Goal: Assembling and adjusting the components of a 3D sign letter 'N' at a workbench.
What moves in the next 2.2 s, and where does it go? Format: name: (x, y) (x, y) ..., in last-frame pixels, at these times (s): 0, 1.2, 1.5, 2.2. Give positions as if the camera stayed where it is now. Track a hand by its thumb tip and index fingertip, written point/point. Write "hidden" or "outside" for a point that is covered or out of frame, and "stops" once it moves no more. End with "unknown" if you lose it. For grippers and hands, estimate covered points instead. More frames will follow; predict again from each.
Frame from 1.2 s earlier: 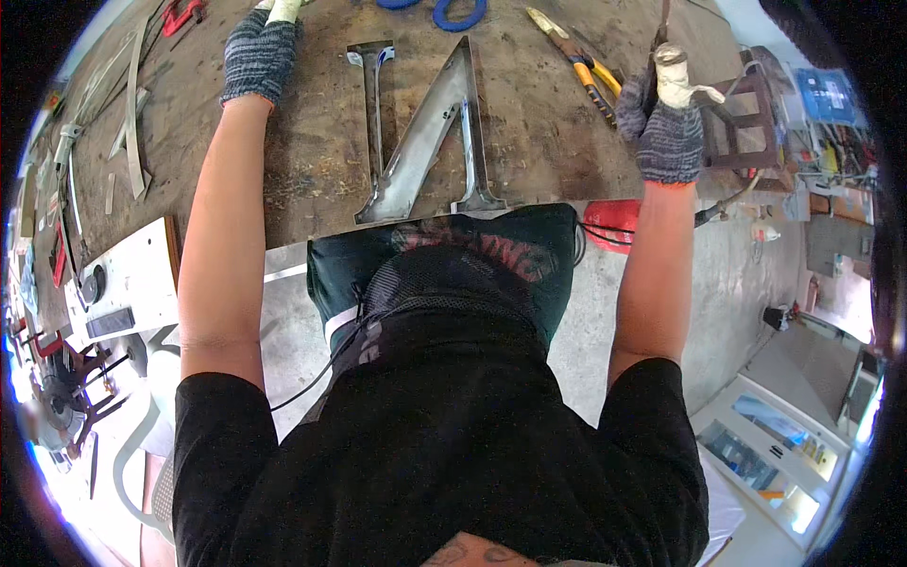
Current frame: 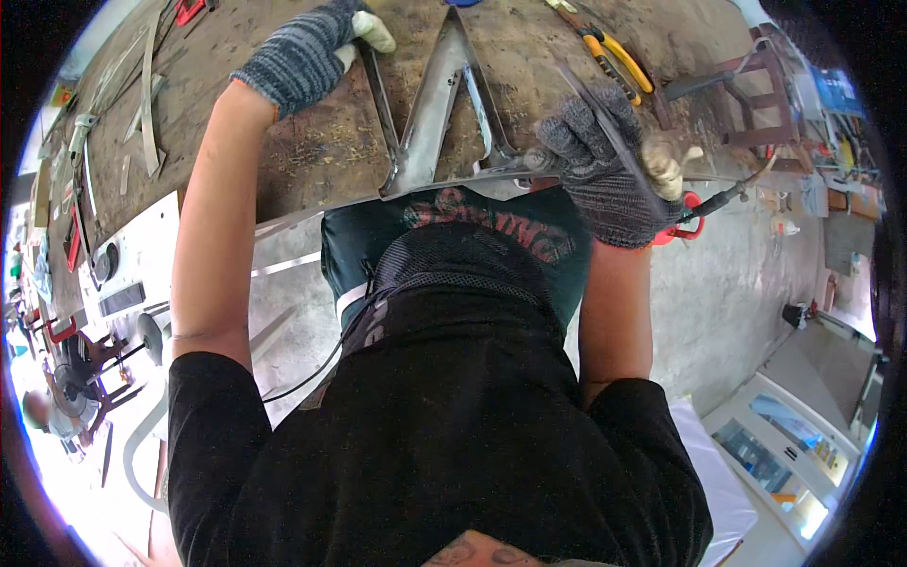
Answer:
metal 3D letter N: (432, 111) (392, 124) (394, 139) (404, 141)
long dark metal hand file: (614, 137) (513, 156) (491, 159) (502, 158)
left hand: (340, 50)/(384, 39) (346, 65)/(364, 35) (403, 73)/(439, 40) (408, 84)/(452, 53)
right hand: (671, 162)/(607, 86) (450, 206)/(507, 121) (438, 198)/(483, 126) (457, 191)/(497, 125)

